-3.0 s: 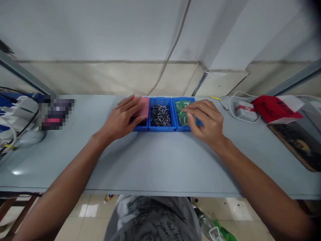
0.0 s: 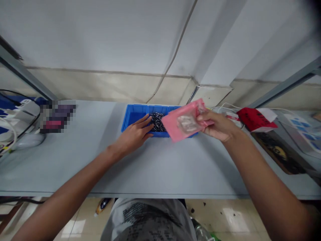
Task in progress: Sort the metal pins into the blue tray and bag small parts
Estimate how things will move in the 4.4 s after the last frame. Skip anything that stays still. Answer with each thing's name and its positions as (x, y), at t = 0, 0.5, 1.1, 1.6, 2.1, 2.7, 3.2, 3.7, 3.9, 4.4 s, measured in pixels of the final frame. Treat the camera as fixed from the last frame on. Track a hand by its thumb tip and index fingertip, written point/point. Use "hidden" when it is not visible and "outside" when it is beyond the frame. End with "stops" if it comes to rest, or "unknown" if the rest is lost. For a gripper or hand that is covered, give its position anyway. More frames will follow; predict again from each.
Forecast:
stack of pink plastic bags: (153, 110) (173, 122) (142, 163) (140, 159) (139, 156) (143, 156) (142, 153) (143, 154) (143, 154) (150, 153)
left hand: (153, 135)/(155, 126) (151, 133)/(153, 125) (138, 157)/(140, 147) (134, 152)/(133, 144) (129, 174)/(132, 155) (126, 171)/(130, 154) (130, 172)/(137, 157) (141, 172)/(145, 159) (142, 171)/(147, 158) (151, 173)/(155, 160)

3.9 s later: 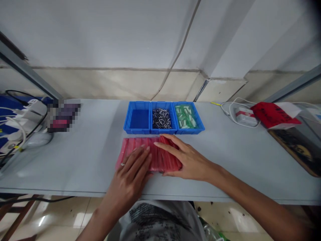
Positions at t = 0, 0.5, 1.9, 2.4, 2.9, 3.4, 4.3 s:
stack of pink plastic bags: (150, 153) (158, 153) (163, 155) (166, 155) (165, 155) (166, 154) (163, 150)
left hand: (150, 172)/(154, 158) (159, 174)/(163, 160) (177, 175)/(181, 160) (184, 174)/(186, 165) (189, 174)/(192, 163) (189, 175)/(191, 166) (148, 162)/(155, 150)
right hand: (166, 174)/(157, 144) (178, 176)/(171, 145) (190, 179)/(183, 144) (201, 172)/(192, 151) (204, 172)/(197, 154) (204, 169)/(199, 150) (180, 166)/(177, 149)

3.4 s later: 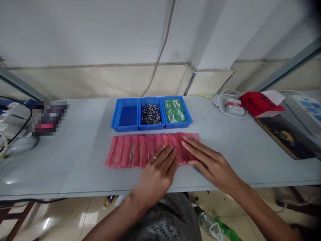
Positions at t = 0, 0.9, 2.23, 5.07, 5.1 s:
pile of metal pins: (150, 114) (150, 114) (148, 116) (154, 139) (154, 139)
left hand: (176, 168)/(179, 159) (137, 158)/(143, 146) (140, 126)/(143, 124) (141, 130)/(143, 123) (141, 129)/(143, 124)
right hand: (192, 160)/(185, 143) (169, 160)/(165, 143) (152, 121)/(149, 115) (150, 112)/(147, 115) (150, 114)/(147, 116)

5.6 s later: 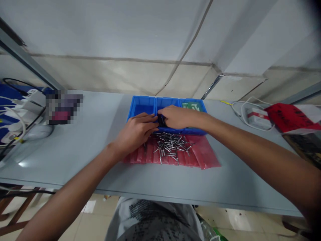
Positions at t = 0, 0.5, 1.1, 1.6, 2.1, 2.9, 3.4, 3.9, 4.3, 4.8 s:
pile of metal pins: (171, 145) (171, 145) (163, 146) (168, 144) stops

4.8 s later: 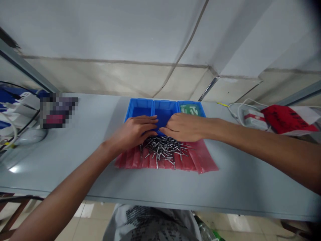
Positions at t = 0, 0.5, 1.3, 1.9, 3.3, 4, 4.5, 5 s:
bunch of green parts bags: (191, 110) (191, 110) (191, 110) (191, 110) (145, 145) (136, 151) (142, 148) (140, 149)
left hand: (156, 133)/(159, 130) (156, 133)/(158, 125) (156, 132)/(157, 128) (155, 133)/(157, 130) (139, 152)/(140, 136) (123, 166)/(133, 151) (147, 169)/(158, 160) (144, 170)/(157, 161)
right hand: (161, 131)/(172, 136) (162, 122)/(157, 124) (167, 128)/(165, 134) (187, 126)/(187, 126) (154, 140)/(146, 140) (146, 164)/(140, 152) (189, 127)/(183, 113) (190, 123)/(184, 112)

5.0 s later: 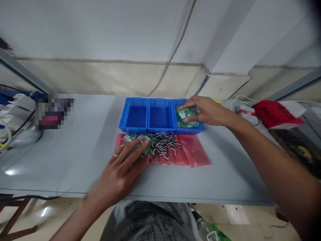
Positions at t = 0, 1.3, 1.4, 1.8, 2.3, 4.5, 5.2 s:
bunch of green parts bags: (188, 115) (157, 143) (158, 143) (161, 144) (157, 138) (153, 149) (153, 149)
bunch of green parts bags: hidden (183, 119) (183, 118) (195, 107) (189, 156) (187, 146) (187, 146)
bunch of green parts bags: hidden hidden hidden (189, 120) (189, 120) hidden (179, 116)
left hand: (141, 165)/(153, 157) (158, 161)/(169, 157) (157, 162)/(168, 159) (156, 154)/(165, 148) (169, 158)/(183, 147) (144, 131)/(149, 121) (149, 130)/(153, 128)
right hand: (185, 119)/(180, 109) (188, 126)/(177, 111) (187, 126)/(177, 114) (191, 112)/(189, 104) (190, 162)/(184, 159) unknown

